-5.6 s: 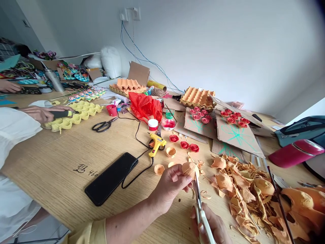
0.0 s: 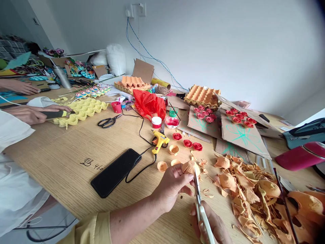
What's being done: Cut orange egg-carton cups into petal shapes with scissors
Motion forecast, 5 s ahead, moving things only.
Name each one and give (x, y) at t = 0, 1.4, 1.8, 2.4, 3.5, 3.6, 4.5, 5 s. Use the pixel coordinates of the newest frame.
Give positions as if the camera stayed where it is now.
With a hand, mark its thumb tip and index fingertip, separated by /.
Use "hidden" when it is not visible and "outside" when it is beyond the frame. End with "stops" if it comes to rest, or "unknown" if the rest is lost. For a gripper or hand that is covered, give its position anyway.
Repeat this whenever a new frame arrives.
orange egg-carton cup: (189, 168) (190, 168) (184, 160) (191, 164) (191, 167) stops
left hand: (197, 176)/(194, 175) (197, 176)/(194, 176) (185, 165)/(184, 166) (193, 171)/(190, 171) (193, 178)/(189, 175) stops

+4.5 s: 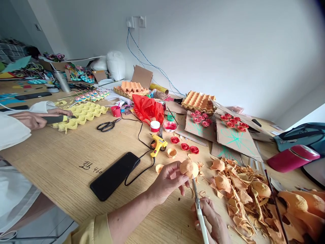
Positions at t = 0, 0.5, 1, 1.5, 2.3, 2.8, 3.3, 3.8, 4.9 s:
left hand: (191, 177)/(188, 176) (191, 178)/(187, 177) (192, 179)/(186, 178) (192, 178)/(188, 177) (191, 179)/(189, 177) (191, 177)/(190, 177) (181, 170)/(183, 166) (184, 174)/(187, 173) (191, 179)/(189, 176)
right hand: (196, 220)/(193, 215) (198, 221)/(192, 215) (196, 222)/(192, 213) (196, 222)/(190, 215) (196, 219)/(192, 216) (198, 219)/(195, 223) (196, 221)/(194, 224) (193, 219)/(197, 222) (194, 218)/(191, 215)

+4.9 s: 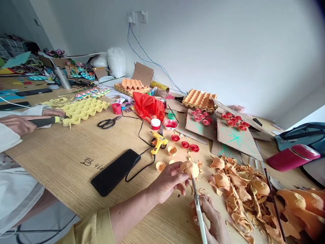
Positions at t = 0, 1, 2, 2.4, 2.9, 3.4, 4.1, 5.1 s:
white-handled scissors: (197, 199) (196, 198) (196, 198) (199, 197) (201, 190) (216, 187) (217, 189) (206, 192)
orange egg-carton cup: (190, 169) (190, 168) (186, 163) (184, 160) (188, 165) (185, 160) (191, 168) (189, 167)
left hand: (190, 176)/(189, 173) (191, 175)/(190, 173) (188, 169)/(186, 165) (185, 166)/(184, 165) (190, 173)/(186, 171) (180, 165)/(181, 166) (184, 169)/(185, 171) (184, 167)/(185, 164)
right hand: (193, 214)/(190, 211) (195, 214)/(193, 218) (194, 214)/(194, 221) (195, 213)/(195, 219) (198, 205)/(199, 213) (210, 202)/(211, 209) (215, 204)/(214, 213) (205, 206)/(214, 215)

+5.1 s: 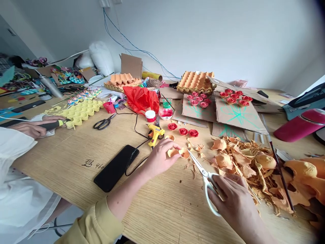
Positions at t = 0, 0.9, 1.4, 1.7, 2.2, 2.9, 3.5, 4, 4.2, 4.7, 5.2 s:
white-handled scissors: (206, 175) (219, 172) (207, 177) (203, 185) (205, 185) (194, 201) (171, 185) (206, 193) (200, 184) (212, 163) (216, 162)
orange egg-carton cup: (172, 153) (173, 155) (173, 154) (173, 154) (172, 151) (172, 145) (172, 143) (181, 153) (184, 159) (190, 166) (190, 166)
left hand: (180, 154)/(181, 151) (179, 164)/(178, 156) (162, 160)/(163, 152) (171, 161)/(173, 154) (169, 154)/(169, 158) (172, 150)/(172, 152) (170, 149)/(172, 150) (178, 156)/(178, 159) (182, 165)/(181, 166) (179, 168)/(178, 157) (166, 159)/(167, 151)
right hand: (206, 188)/(215, 195) (217, 187)/(209, 185) (205, 191)/(212, 202) (206, 196)/(216, 207) (209, 197)/(220, 209) (200, 210)/(212, 220) (171, 192)/(172, 198) (206, 199)/(214, 210) (203, 193)/(210, 201) (209, 176)/(220, 182) (215, 174)/(222, 181)

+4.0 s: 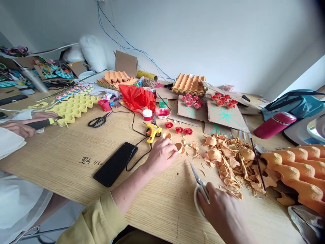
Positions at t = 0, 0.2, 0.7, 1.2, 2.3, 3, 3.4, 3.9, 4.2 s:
white-handled scissors: (200, 182) (194, 175) (204, 156) (208, 156) (211, 156) (208, 159) (196, 166) stops
orange egg-carton cup: (178, 148) (181, 153) (186, 160) (186, 160) (186, 161) (190, 137) (188, 138) (192, 142) (193, 142)
orange egg-carton cup: hidden (154, 150) (158, 150) (162, 150) hidden hidden (165, 147) stops
left hand: (176, 151)/(176, 153) (179, 159)/(178, 160) (176, 162)/(175, 152) (164, 155)/(164, 148) (178, 160)/(184, 158) (187, 138)/(185, 139) (184, 139)/(184, 140) (188, 143)/(187, 145) (188, 143)/(188, 145)
right hand: (199, 188)/(206, 197) (197, 183)/(203, 189) (202, 167)/(211, 172) (207, 165)/(213, 171) (209, 167)/(211, 172) (207, 170)/(203, 176) (194, 180)/(192, 185) stops

